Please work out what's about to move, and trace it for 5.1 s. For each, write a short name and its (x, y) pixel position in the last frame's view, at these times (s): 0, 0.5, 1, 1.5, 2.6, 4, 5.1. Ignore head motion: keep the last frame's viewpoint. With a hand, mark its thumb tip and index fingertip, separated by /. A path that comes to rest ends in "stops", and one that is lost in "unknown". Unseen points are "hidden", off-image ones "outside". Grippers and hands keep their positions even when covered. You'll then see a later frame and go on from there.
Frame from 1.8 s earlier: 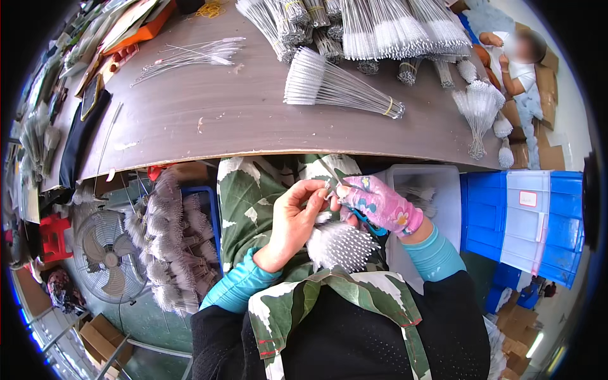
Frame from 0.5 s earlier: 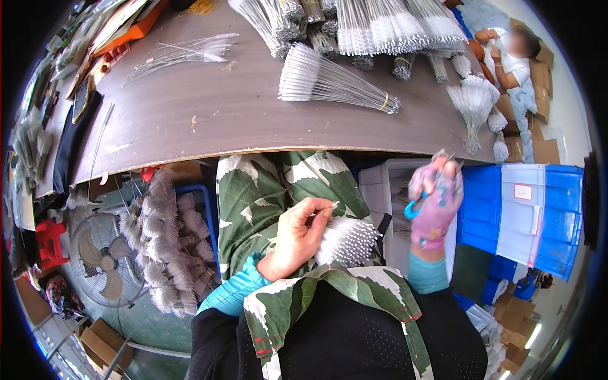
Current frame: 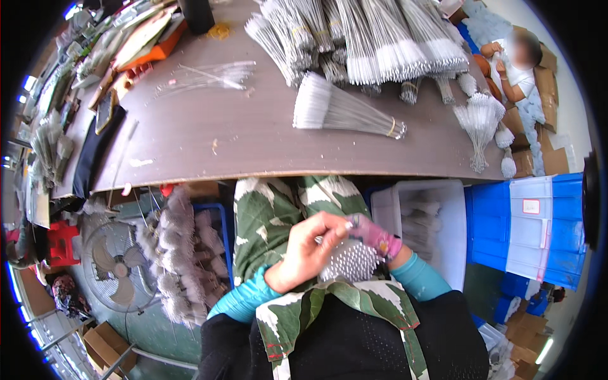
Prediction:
bundle of white-bristled wire brushes: (350, 262) (333, 252) (330, 235) (333, 216) (292, 183) (297, 185) (299, 187)
single thin wire brush: (340, 228) (177, 107) (213, 76) hidden hidden hidden hidden
left hand: (341, 229)/(345, 226) (199, 86)/(204, 74) (235, 75)/(236, 61) (301, 242)/(301, 208) (314, 200)/(308, 173) (318, 193)/(319, 178) (321, 200)/(320, 180)
right hand: (336, 233)/(328, 231) (329, 233)/(319, 235) (338, 230)/(326, 225) (341, 190)/(327, 194) (301, 186)/(310, 158) (339, 170)/(336, 161) (342, 157)/(337, 166)

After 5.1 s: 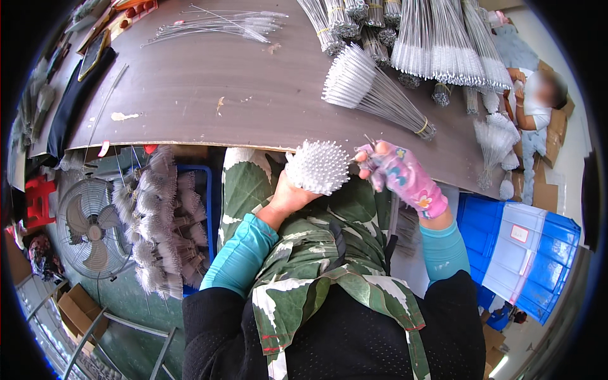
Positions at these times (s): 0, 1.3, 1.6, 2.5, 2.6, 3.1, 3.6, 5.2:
bundle of white-bristled wire brushes: (317, 170) (323, 170) (321, 170) (321, 167) (322, 168) (323, 165) (330, 160) (332, 171)
small blue-handled scissors: (373, 152) (361, 203) (357, 204) (369, 191) (364, 199) (384, 177) (502, 153) (364, 218)
single thin wire brush: hidden hidden hidden hidden hidden hidden (436, 155) (337, 198)
left hand: (328, 183)/(331, 161) (324, 182)/(324, 169) (323, 181)/(324, 168) (319, 178)/(321, 166) (320, 180)/(322, 167) (323, 178)/(320, 161) (344, 190)/(328, 159) (333, 201)/(343, 191)
right hand: (374, 148)/(362, 154) (352, 200)/(348, 213) (348, 200)/(344, 214) (362, 190)/(353, 200) (359, 199)/(352, 200) (362, 183)/(363, 170) (510, 132)/(509, 121) (358, 215)/(348, 233)

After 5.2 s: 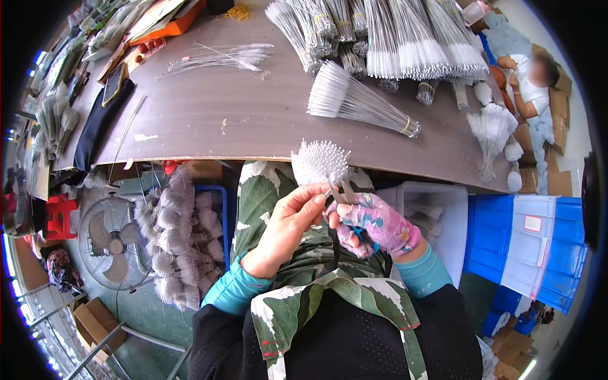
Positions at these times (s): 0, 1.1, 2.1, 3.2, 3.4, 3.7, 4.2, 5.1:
bundle of white-bristled wire brushes: (320, 167) (320, 167) (320, 167) (320, 167) (320, 167) (320, 167) (303, 177) (308, 181)
small blue-handled scissors: (348, 209) (413, 180) (347, 118) (365, 157) (365, 163) (362, 165) (342, 181) (347, 161)
single thin wire brush: (325, 195) (304, 213) (317, 130) hidden hidden hidden hidden hidden
left hand: (321, 197)/(331, 189) (295, 207)/(305, 205) (309, 136)/(312, 130) (228, 142)/(230, 124) (248, 192)/(251, 180) (258, 159)/(258, 141) (328, 203)/(312, 178) (320, 191)/(317, 175)
right hand: (341, 206)/(335, 224) (422, 155)/(409, 155) (328, 125)/(326, 120) (357, 158)/(350, 154) (355, 165)/(349, 162) (352, 166)/(346, 162) (329, 182)/(325, 174) (331, 169)/(331, 163)

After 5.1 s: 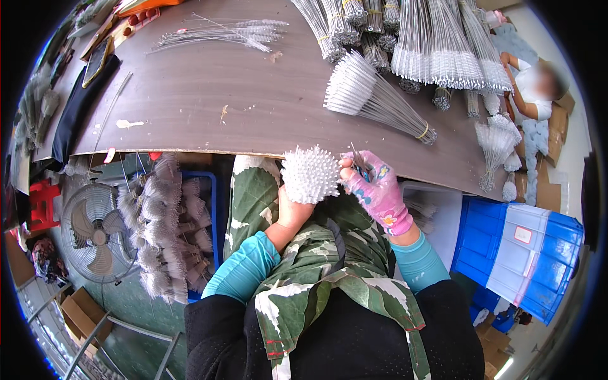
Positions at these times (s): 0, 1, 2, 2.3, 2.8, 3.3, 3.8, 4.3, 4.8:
bundle of white-bristled wire brushes: (310, 177) (317, 179) (319, 177) (317, 171) (322, 173) (336, 163) (334, 161) (331, 163) (328, 166)
small blue-handled scissors: (362, 165) (356, 196) (350, 192) (326, 201) (319, 114) (310, 43) (316, 58) (258, 65) (333, 121)
single thin wire brush: hidden hidden hidden hidden (366, 165) (255, 24) (234, 72) (224, 53) (232, 53)
left hand: (322, 188)/(320, 170) (313, 186)/(311, 178) (320, 187)/(312, 169) (326, 188)/(311, 164) (325, 182)/(309, 168) (354, 191)/(319, 172) (349, 189)/(314, 166) (336, 193)/(309, 162) (325, 179)/(308, 165)
right hand: (345, 173)/(344, 164) (356, 184)/(350, 204) (340, 202)/(339, 189) (334, 201)/(324, 186) (423, 141)/(425, 125) (305, 16)/(303, 18) (295, 50)/(298, 50) (255, 74)/(259, 61) (314, 133)/(314, 124)

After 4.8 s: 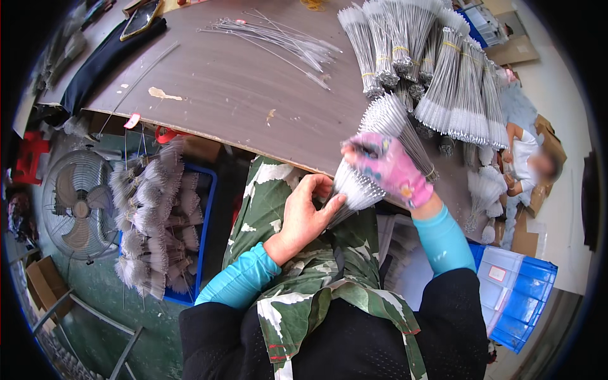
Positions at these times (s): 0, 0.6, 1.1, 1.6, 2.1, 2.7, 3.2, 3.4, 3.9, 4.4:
bundle of white-bristled wire brushes: (353, 188) (362, 206) (360, 203) (360, 206) (356, 203) (360, 200) (357, 192) (359, 192) (352, 188) (316, 186)
small blue-handled scissors: (366, 150) (374, 167) (369, 164) (366, 166) (365, 166) (373, 162) (406, 183) (398, 187) (387, 193) (367, 199)
left hand: (343, 199)/(329, 184) (344, 187)/(345, 180) (348, 177)/(347, 173) (339, 176)/(340, 172) (342, 182)/(341, 174) (326, 175)/(320, 179) (335, 221)/(321, 190) (355, 232)/(332, 184) (349, 213)/(330, 187) (326, 199)/(329, 182)
right hand: (348, 157)/(347, 149) (362, 176)/(361, 170) (356, 175)/(357, 168) (354, 174)/(355, 168) (354, 173)/(354, 165) (358, 164)/(354, 158) (400, 176)/(390, 172) (395, 179)/(379, 177) (388, 183)/(370, 195) (356, 206)/(353, 183)

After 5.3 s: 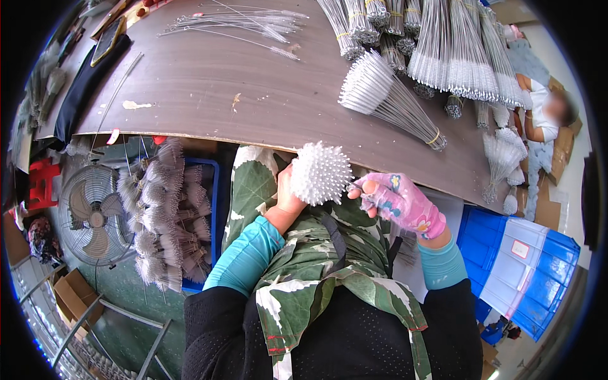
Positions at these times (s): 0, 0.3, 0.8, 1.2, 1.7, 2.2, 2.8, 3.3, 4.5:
bundle of white-bristled wire brushes: (319, 176) (324, 176) (332, 172) (343, 168) (347, 171) (342, 165) (346, 173) stops
small blue-handled scissors: (366, 189) (377, 177) (358, 177) (369, 158) (382, 162) (380, 155) (378, 182) (376, 207) (441, 196)
single thin wire brush: hidden hidden hidden hidden hidden hidden (361, 222) (339, 202) (318, 215)
left hand: (317, 177)/(319, 159) (316, 175)/(315, 156) (325, 176)/(315, 166) (345, 185)/(326, 170) (354, 194)/(330, 174) (357, 194)/(332, 170) (286, 180)/(288, 165) (343, 204)/(354, 194) (320, 212)/(327, 209)
right hand: (369, 181)/(354, 194) (362, 185)/(358, 178) (362, 184)/(360, 163) (372, 167)/(374, 152) (373, 165)/(376, 155) (371, 157)/(372, 143) (433, 179)/(440, 164) (379, 196)/(366, 200) (448, 174)/(432, 178)

